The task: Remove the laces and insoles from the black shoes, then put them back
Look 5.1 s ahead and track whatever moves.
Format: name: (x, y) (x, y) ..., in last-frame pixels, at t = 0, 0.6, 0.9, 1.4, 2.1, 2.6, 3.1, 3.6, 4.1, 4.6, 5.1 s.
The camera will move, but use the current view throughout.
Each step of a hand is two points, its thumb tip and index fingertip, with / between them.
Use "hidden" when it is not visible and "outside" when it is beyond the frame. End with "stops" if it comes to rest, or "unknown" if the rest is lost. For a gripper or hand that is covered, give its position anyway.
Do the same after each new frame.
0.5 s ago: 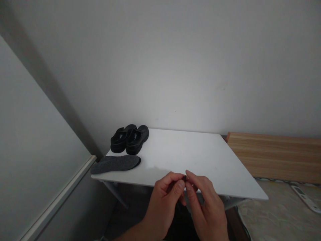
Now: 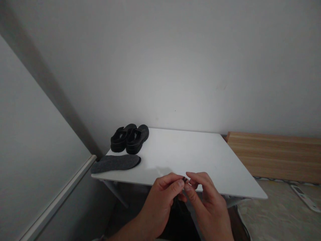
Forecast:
pair of black shoelaces: (185, 180) (178, 180) (178, 180) (178, 176) (175, 176) (160, 175) (160, 197) (174, 198) (171, 195) (160, 179) (160, 181)
left hand: (185, 181)/(191, 187) (178, 172)/(182, 172) (177, 171)/(181, 173) (178, 174)/(182, 180) (171, 166)/(174, 169) (97, 145)/(99, 144) (128, 155)/(126, 162) (178, 193)/(175, 212) (168, 183)/(163, 196) (141, 166)/(141, 173) (144, 168)/(144, 175)
right hand: (187, 185)/(184, 177) (187, 178)/(180, 174) (179, 177)/(176, 189) (180, 178)/(177, 188) (181, 180)/(176, 192) (212, 195)/(215, 211) (202, 196)/(204, 211) (179, 200)/(178, 211) (189, 197)/(190, 209) (202, 196)/(205, 207) (205, 203)/(205, 212)

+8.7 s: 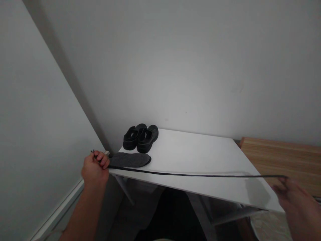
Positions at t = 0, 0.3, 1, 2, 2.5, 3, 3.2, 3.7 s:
pair of black shoelaces: (188, 175) (185, 173) (189, 179) (184, 182) (178, 182) (183, 189) (184, 198) (185, 191)
left hand: (98, 152)/(98, 155) (104, 148)/(106, 147) (151, 158)/(154, 159) (175, 167)/(176, 164) (108, 152)/(108, 151) (99, 158)/(101, 157) (125, 154)/(126, 154) (179, 190)/(175, 193)

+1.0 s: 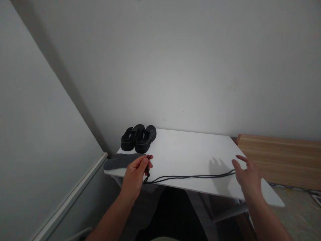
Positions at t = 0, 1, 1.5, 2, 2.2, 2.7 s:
pair of black shoelaces: (186, 177) (181, 180) (175, 181) (182, 188) (182, 197) (182, 189)
left hand: (148, 158)/(152, 159) (172, 166)/(173, 163) (105, 153)/(105, 153) (97, 160)/(98, 159) (123, 155)/(124, 155) (176, 189)/(173, 192)
right hand: (232, 160)/(234, 158) (177, 183)/(173, 180) (246, 209)/(244, 208) unknown

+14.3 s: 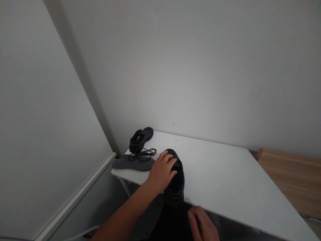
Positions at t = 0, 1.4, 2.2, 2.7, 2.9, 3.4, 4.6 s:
gray insole: (133, 163) (133, 163) (133, 163) (133, 163) (133, 163) (133, 163) (140, 169)
left hand: (175, 171)/(177, 161) (169, 171)/(173, 161) (171, 160)/(172, 159) (176, 163)/(177, 158) (177, 159)/(177, 160) (178, 161)/(177, 158) (135, 171)/(136, 172)

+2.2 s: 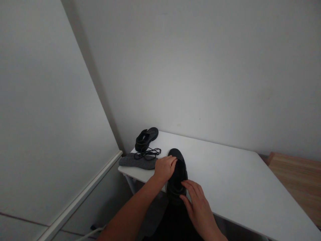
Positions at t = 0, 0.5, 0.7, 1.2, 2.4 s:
gray insole: (139, 162) (139, 162) (139, 162) (139, 162) (145, 167)
left hand: (176, 160)/(176, 159) (181, 163)/(182, 158) (182, 159)/(181, 160) (183, 161)/(182, 158) (140, 169)/(141, 169)
right hand: (183, 195)/(180, 184) (187, 167)/(187, 163) (189, 165)/(185, 164) (187, 166)/(184, 163) (184, 212)/(180, 205)

